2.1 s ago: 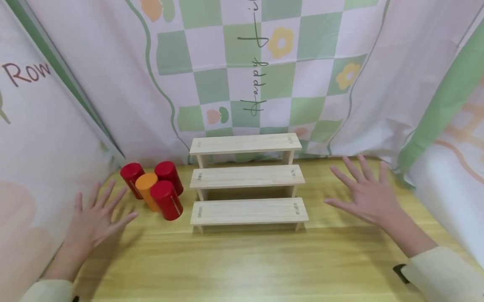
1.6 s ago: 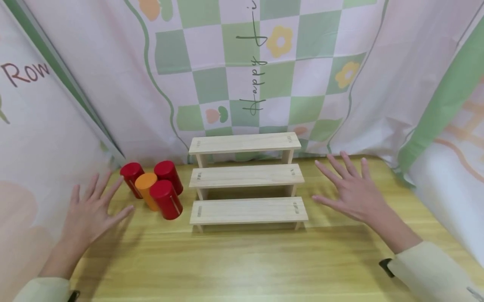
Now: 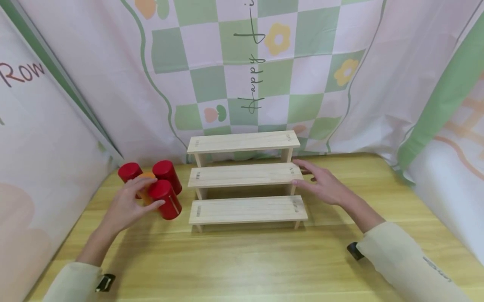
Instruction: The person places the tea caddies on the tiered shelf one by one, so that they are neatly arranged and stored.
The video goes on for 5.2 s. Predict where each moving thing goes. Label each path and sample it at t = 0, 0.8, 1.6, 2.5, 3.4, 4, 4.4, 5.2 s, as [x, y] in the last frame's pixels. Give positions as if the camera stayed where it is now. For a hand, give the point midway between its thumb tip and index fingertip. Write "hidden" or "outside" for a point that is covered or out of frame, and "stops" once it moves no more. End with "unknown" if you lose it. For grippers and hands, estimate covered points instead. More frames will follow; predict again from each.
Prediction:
red tea caddy: [166, 200] [167, 201] [171, 200] [169, 195] [168, 187] [166, 178] [170, 173] [184, 165]
left hand: [170, 191] [173, 193] [178, 191] [176, 184] [175, 177] [171, 166] [177, 160] [189, 150]

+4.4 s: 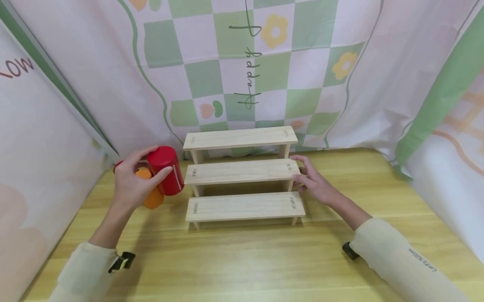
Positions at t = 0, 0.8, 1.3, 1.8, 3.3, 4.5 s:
red tea caddy: [166, 170] [180, 162] [196, 161] [214, 163] [260, 154] [271, 152]
left hand: [173, 157] [184, 147] [201, 146] [221, 149] [269, 140] [281, 136]

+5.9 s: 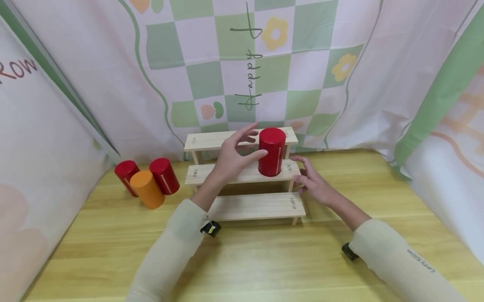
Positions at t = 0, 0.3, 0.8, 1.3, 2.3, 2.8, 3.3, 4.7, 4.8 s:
left hand: [272, 136] [253, 144] [223, 152] [199, 159] [157, 167] [156, 177] [156, 180] [156, 171] [156, 171]

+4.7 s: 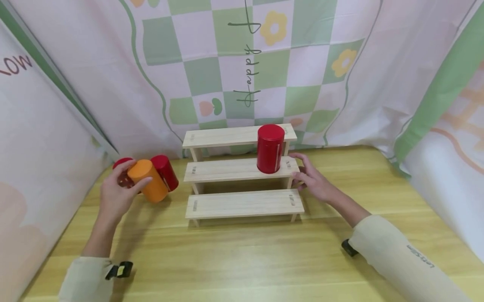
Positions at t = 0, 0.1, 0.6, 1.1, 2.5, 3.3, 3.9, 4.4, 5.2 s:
orange tea caddy: [149, 180] [149, 180] [153, 176] [154, 176] [169, 165] [195, 157] [206, 155] [211, 153] [213, 153]
left hand: [154, 169] [154, 168] [156, 164] [157, 163] [171, 149] [199, 144] [211, 141] [217, 138] [221, 139]

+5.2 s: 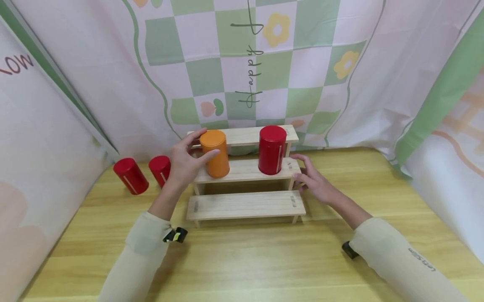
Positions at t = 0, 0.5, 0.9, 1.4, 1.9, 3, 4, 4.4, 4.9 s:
left hand: [222, 139] [221, 139] [220, 140] [220, 140] [218, 140] [187, 154] [170, 159] stops

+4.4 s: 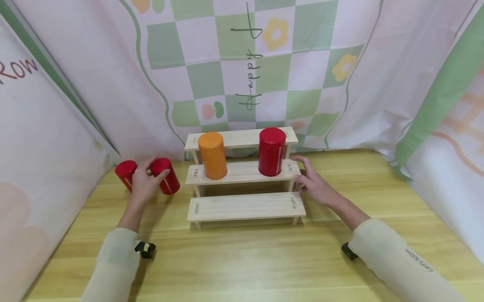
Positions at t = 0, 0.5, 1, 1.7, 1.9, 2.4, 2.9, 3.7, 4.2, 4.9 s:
red tea caddy: [166, 175] [166, 176] [167, 177] [169, 174] [170, 173] [168, 171] [165, 167] [168, 168] [174, 171] [195, 173]
left hand: [172, 162] [173, 164] [174, 164] [177, 161] [178, 160] [176, 157] [170, 150] [171, 150] [179, 154] [206, 156]

